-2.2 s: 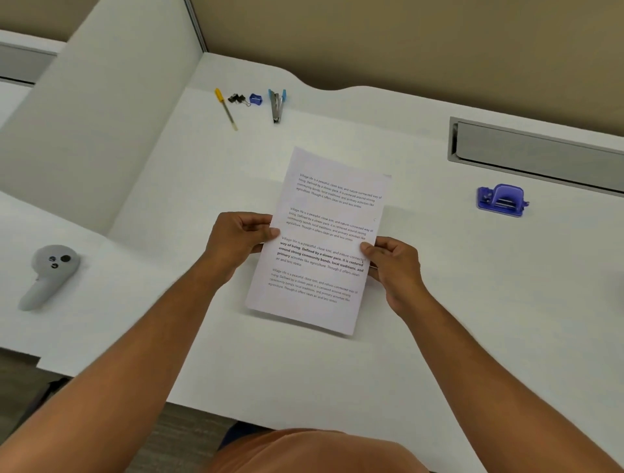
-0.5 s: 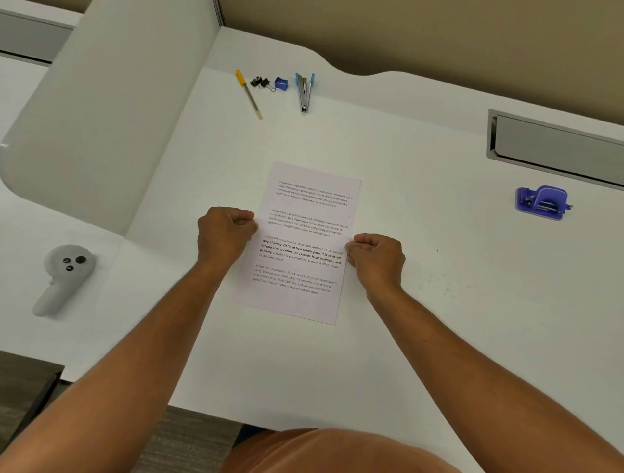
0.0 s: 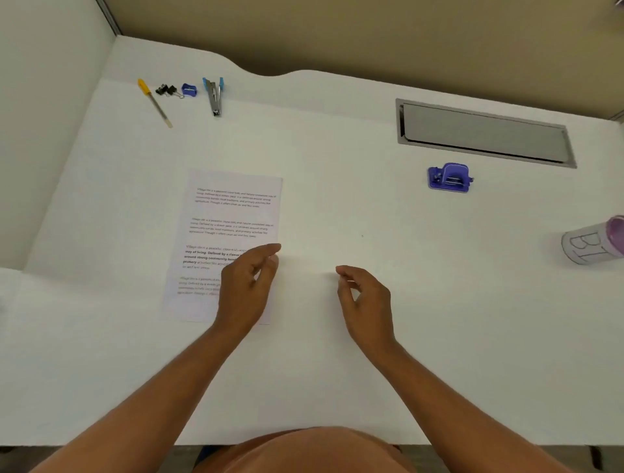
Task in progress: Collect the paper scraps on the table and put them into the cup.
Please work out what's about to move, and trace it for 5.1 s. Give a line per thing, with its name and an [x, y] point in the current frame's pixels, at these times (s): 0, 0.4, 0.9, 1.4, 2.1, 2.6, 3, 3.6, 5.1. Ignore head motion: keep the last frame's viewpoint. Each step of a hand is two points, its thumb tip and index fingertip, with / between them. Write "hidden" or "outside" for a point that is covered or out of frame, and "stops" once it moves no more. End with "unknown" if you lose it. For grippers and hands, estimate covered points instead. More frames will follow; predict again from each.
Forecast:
left hand: [271, 257]/[277, 246] [319, 252]/[338, 248] [310, 243]/[326, 235] [308, 242]/[326, 235] [308, 247]/[326, 239] [305, 244]/[323, 237] [313, 244]/[331, 236] [312, 240]/[334, 234] [354, 237]/[379, 232]
right hand: [345, 280]/[339, 269] [401, 290]/[411, 263] [359, 285]/[374, 252] [371, 278]/[364, 243] [358, 281]/[372, 250] [355, 305]/[361, 265] [375, 280]/[371, 254] [390, 277]/[379, 268] [366, 268]/[360, 253]

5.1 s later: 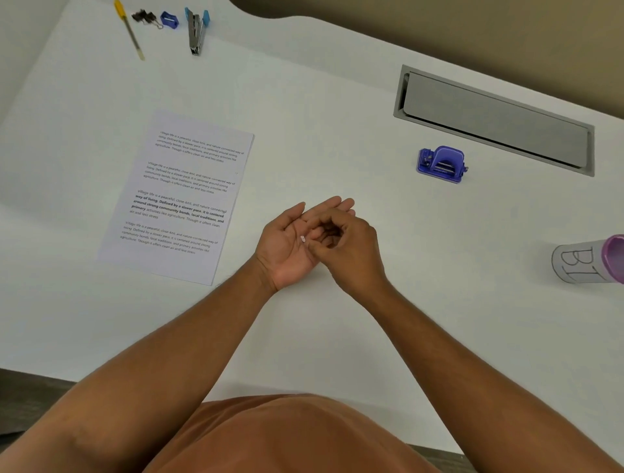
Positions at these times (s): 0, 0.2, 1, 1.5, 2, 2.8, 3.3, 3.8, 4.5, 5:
small white paper scraps: [303, 239] [300, 237] [270, 230] [270, 233] [267, 236] [270, 235] [283, 237] [305, 243] [275, 227] [269, 229]
left hand: [311, 209]/[342, 207] [307, 206]/[339, 205] [277, 199]/[307, 196] [277, 203]/[307, 199] [273, 207]/[303, 203] [277, 207]/[305, 202] [290, 210]/[318, 206] [313, 211]/[344, 208] [281, 196]/[311, 191] [276, 197]/[306, 192]
right hand: [313, 242]/[308, 225] [320, 230]/[318, 216] [317, 271]/[333, 238] [327, 270]/[339, 234] [334, 235]/[353, 208] [321, 240]/[321, 240] [334, 239]/[331, 243] [325, 245]/[317, 237] [336, 269]/[355, 239] [327, 263]/[339, 232]

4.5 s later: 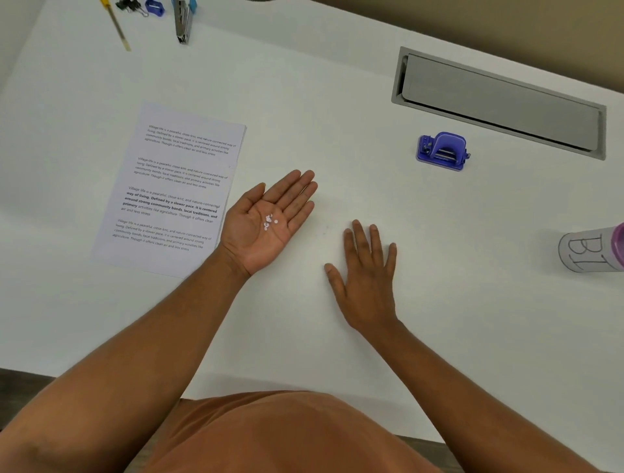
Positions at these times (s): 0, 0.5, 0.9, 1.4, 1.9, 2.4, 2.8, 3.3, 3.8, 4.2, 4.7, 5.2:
small white paper scraps: [269, 221] [263, 223] [264, 225] [271, 229] [302, 232] [297, 231] [259, 225] [253, 226] [277, 238] [292, 242] [233, 233] [357, 246]
left hand: [274, 189]/[305, 183] [269, 190]/[300, 184] [269, 193]/[300, 186] [276, 198]/[304, 194] [307, 205]/[338, 201] [305, 204]/[333, 198] [264, 192]/[293, 187] [254, 194]/[287, 188] [276, 206]/[309, 203] [290, 210]/[322, 207] [232, 201]/[266, 192] [374, 212]/[410, 211]
right hand: [333, 263]/[352, 232] [324, 257]/[335, 225] [302, 269]/[319, 230] [317, 244]/[316, 231] [306, 233]/[302, 219] [307, 232]/[304, 227] [343, 249]/[336, 240] [312, 265]/[313, 239] [301, 251]/[292, 240] [297, 254]/[296, 245] [338, 265]/[335, 259] [423, 272]/[421, 261]

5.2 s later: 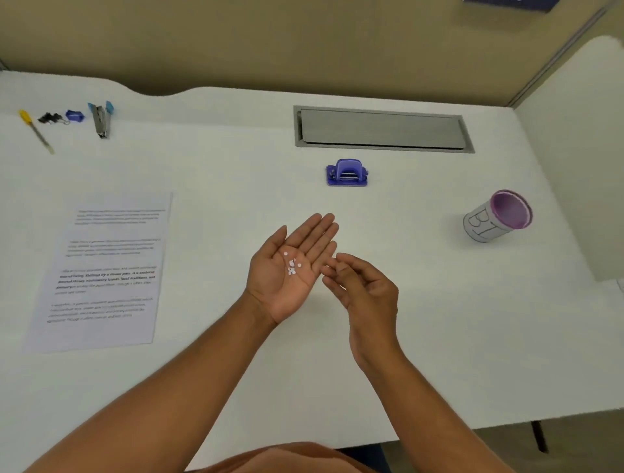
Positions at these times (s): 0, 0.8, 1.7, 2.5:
small white paper scraps: [293, 265] [486, 191] [517, 220] hidden
left hand: [292, 229]/[323, 222] [505, 155]/[526, 159] [560, 160]/[541, 155] [543, 150]/[540, 157]
right hand: [342, 267]/[338, 258] [506, 229]/[540, 195] [508, 229]/[532, 199] [532, 218]/[551, 185]

